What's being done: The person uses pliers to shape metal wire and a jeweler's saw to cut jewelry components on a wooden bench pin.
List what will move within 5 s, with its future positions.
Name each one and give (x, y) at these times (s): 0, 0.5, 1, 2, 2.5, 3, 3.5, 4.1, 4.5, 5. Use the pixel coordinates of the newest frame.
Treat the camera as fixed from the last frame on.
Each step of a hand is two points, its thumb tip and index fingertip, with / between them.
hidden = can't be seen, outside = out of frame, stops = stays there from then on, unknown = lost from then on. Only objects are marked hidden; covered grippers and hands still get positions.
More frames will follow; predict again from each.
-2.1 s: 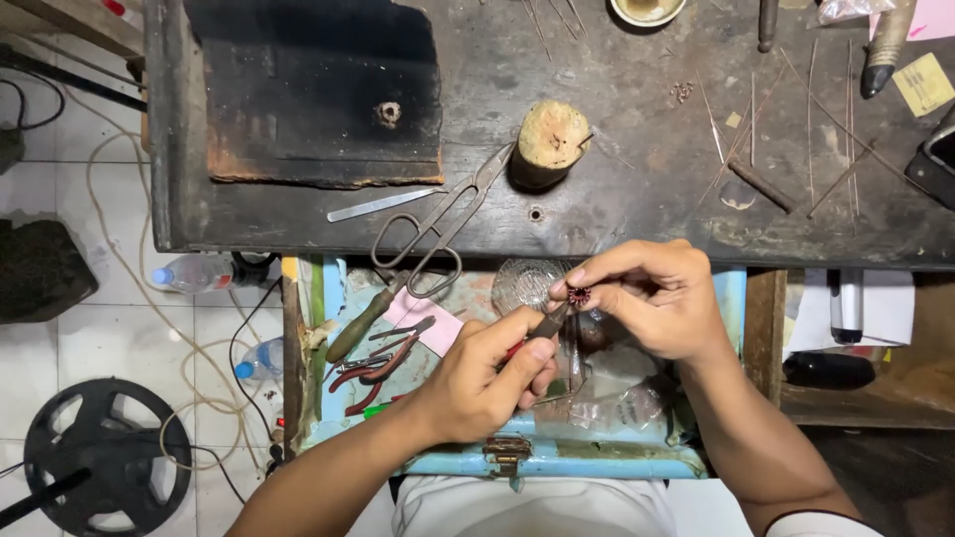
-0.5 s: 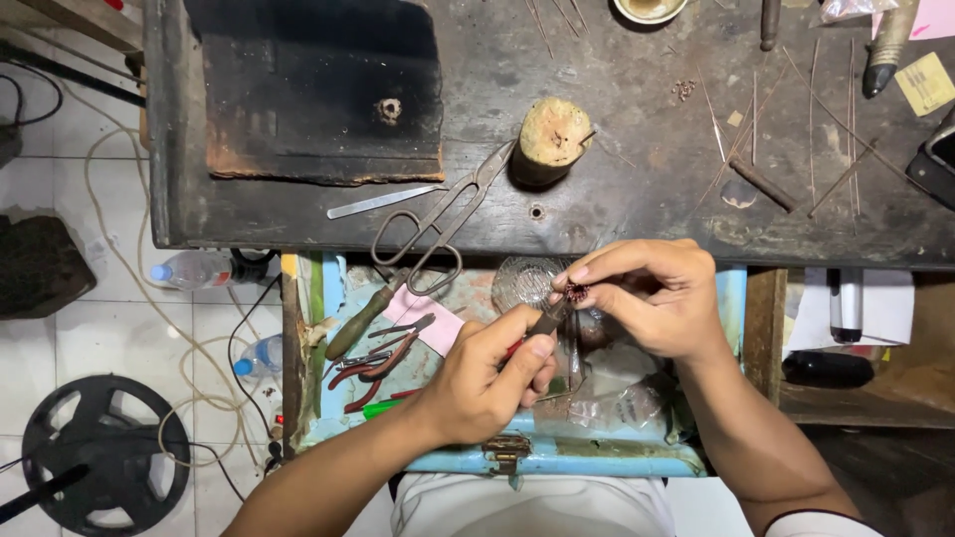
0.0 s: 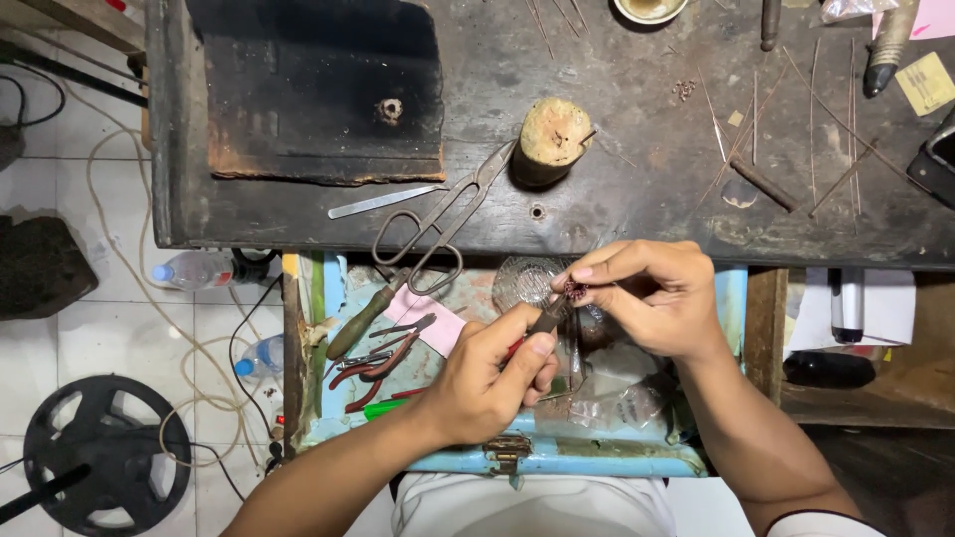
small copper wire ornament: (575, 291) (570, 283) (569, 279) (567, 280) (571, 286) (569, 280) (580, 262) (575, 271) (571, 274) (567, 273)
left hand: (547, 340)/(541, 360) (539, 328)/(550, 365) (539, 328)/(539, 362) (538, 330)/(540, 365) (540, 330)/(540, 368) (540, 328)/(542, 366) (533, 324)/(541, 357) (550, 337)/(556, 361) (545, 328)/(556, 359) (542, 326)/(547, 361)
right hand: (579, 282)/(582, 283) (568, 281)/(573, 287) (567, 285)/(556, 251) (573, 278)/(561, 260) (575, 280)/(567, 274) (574, 276)/(571, 265) (584, 271)/(583, 253) (577, 277)/(575, 262) (566, 280)/(568, 262) (568, 284)/(561, 247)

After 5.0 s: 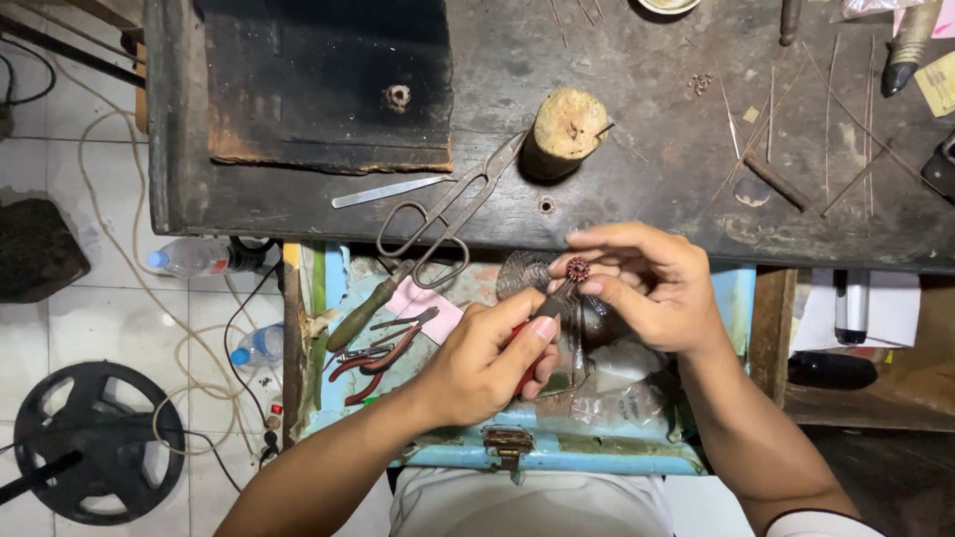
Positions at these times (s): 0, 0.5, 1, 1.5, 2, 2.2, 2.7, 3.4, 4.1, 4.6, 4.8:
left hand: (552, 324)/(556, 359) (556, 332)/(557, 370) (555, 331)/(563, 360) (552, 330)/(559, 361) (551, 328)/(549, 372) (556, 333)/(552, 378) (548, 330)/(555, 361) (556, 333)/(563, 363) (552, 327)/(556, 366) (553, 333)/(552, 375) (556, 334)/(551, 379)
right hand: (578, 281)/(572, 243) (579, 278)/(572, 258) (575, 278)/(579, 257) (578, 283)/(580, 263) (579, 284)/(572, 258) (587, 277)/(571, 268) (593, 278)/(577, 261) (583, 280)/(574, 262) (583, 288)/(573, 255) (582, 284)/(577, 267) (583, 279)/(571, 268)

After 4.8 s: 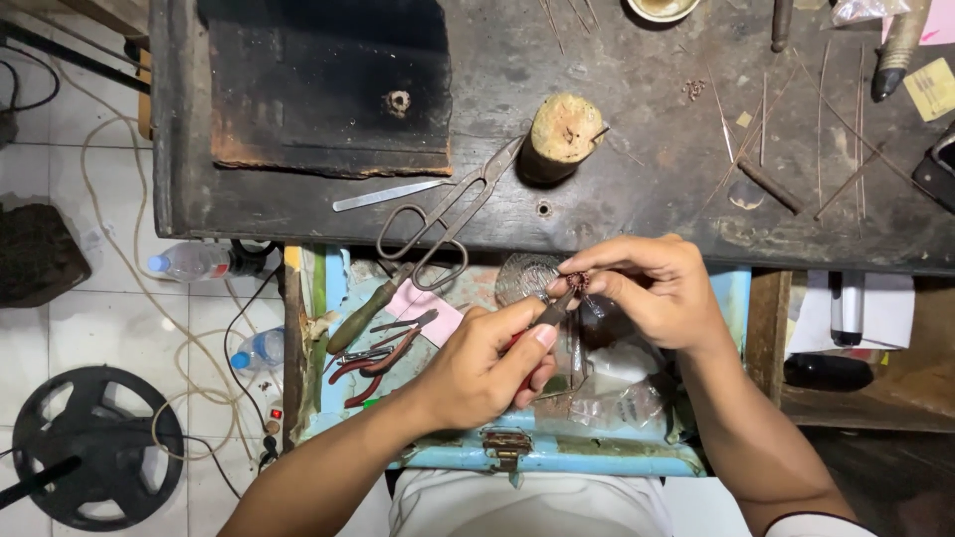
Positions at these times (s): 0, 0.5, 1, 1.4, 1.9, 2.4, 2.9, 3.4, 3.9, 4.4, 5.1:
left hand: (553, 333)/(548, 376) (548, 328)/(548, 371) (549, 333)/(545, 374) (555, 335)/(558, 360) (552, 329)/(559, 359) (551, 328)/(549, 369) (549, 329)/(544, 376) (548, 327)/(545, 370) (544, 323)/(544, 364) (540, 321)/(543, 357) (549, 329)/(558, 358)

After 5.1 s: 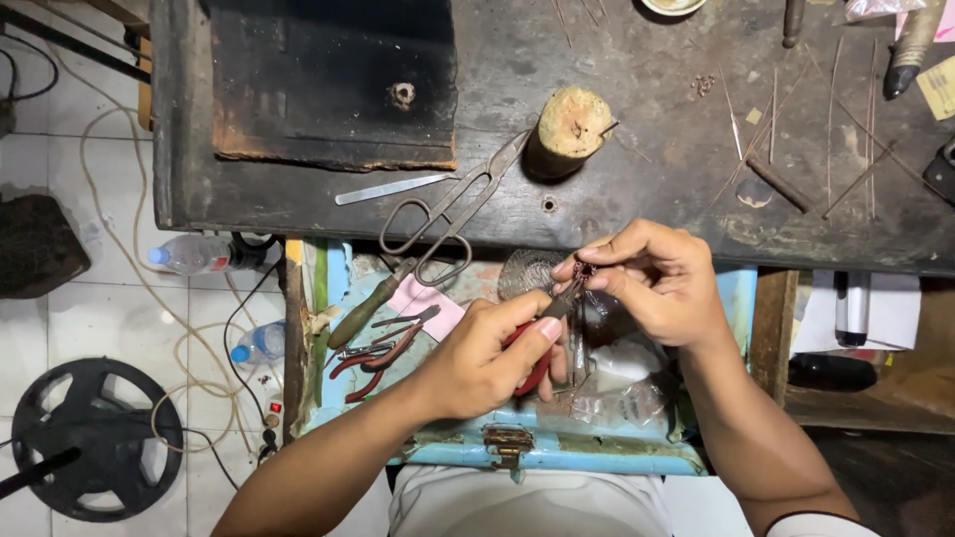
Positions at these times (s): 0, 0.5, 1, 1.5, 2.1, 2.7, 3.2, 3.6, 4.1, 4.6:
left hand: (554, 326)/(563, 356) (555, 326)/(553, 370) (554, 325)/(550, 370) (554, 323)/(546, 369) (550, 318)/(547, 362) (549, 320)/(546, 361) (553, 322)/(553, 355) (550, 318)/(546, 362) stops

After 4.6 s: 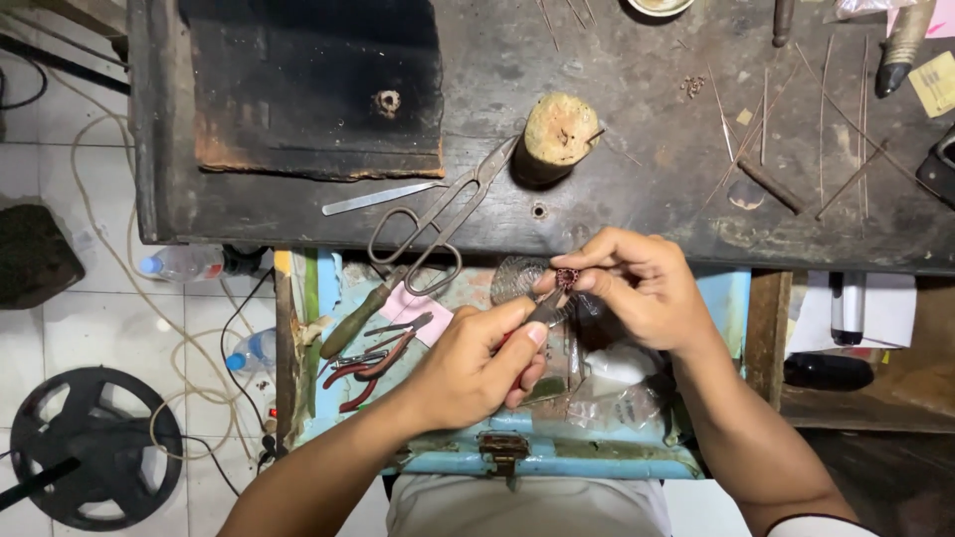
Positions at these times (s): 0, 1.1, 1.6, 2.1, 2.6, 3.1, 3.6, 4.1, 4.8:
red-handled flat pliers: (542, 313) (529, 298) (540, 313) (545, 319) (544, 317) (543, 315) stops
small copper wire ornament: (566, 277) (575, 257) (579, 273) (577, 274) (575, 276) stops
left hand: (541, 330)/(536, 376) (530, 313)/(529, 359) (539, 331)/(545, 365) (547, 334)/(555, 367) (544, 332)/(552, 367) (546, 333)/(554, 363) (542, 327)/(541, 369) stops
right hand: (568, 278)/(558, 268) (578, 259)/(581, 249) (590, 274)/(587, 270) (588, 275)/(581, 278) (579, 283)/(578, 271) (575, 283)/(578, 272) (574, 291)/(564, 253) (572, 282)/(564, 266) (570, 282)/(563, 267)

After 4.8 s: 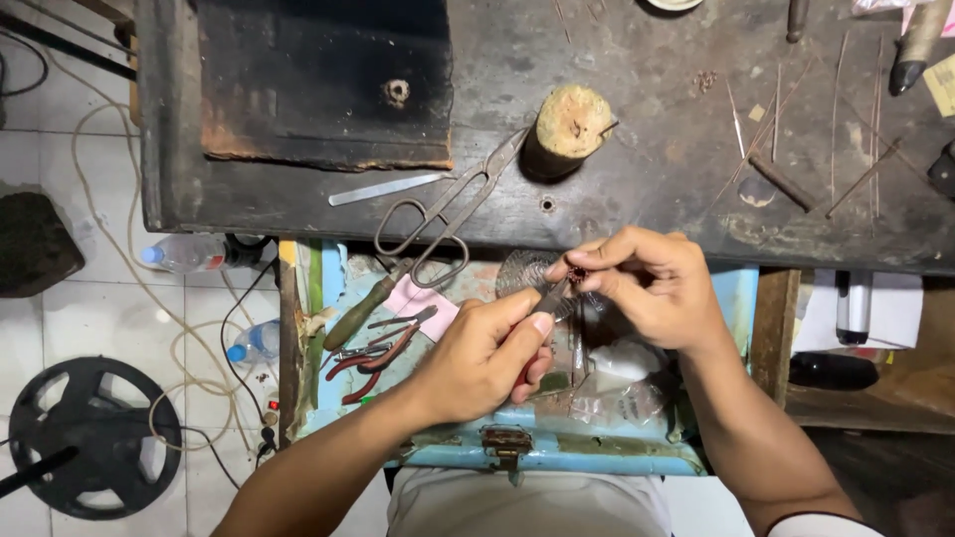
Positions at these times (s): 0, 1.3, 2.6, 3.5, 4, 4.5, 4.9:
red-handled flat pliers: (546, 304) (550, 305) (542, 298) (525, 306) (549, 337) (527, 382) (509, 420)
small copper wire ornament: (576, 273) (576, 270) (576, 266) (590, 250) (599, 254) (608, 257) (616, 260)
jeweler's saw with olive wooden handle: (358, 313) (358, 313) (358, 313) (358, 313) (358, 313) (358, 313) (361, 333)
left hand: (546, 321)/(543, 363) (546, 323)/(544, 362) (540, 310)/(541, 350) (529, 298)/(539, 333) (561, 333)/(540, 361) (536, 403)/(525, 406) (400, 314)/(381, 283)
right hand: (578, 277)/(571, 262) (578, 271)/(569, 261) (582, 275)/(581, 262) (598, 242)/(580, 231) (659, 359)/(633, 340) (649, 286)/(647, 268) (619, 269)/(625, 248)

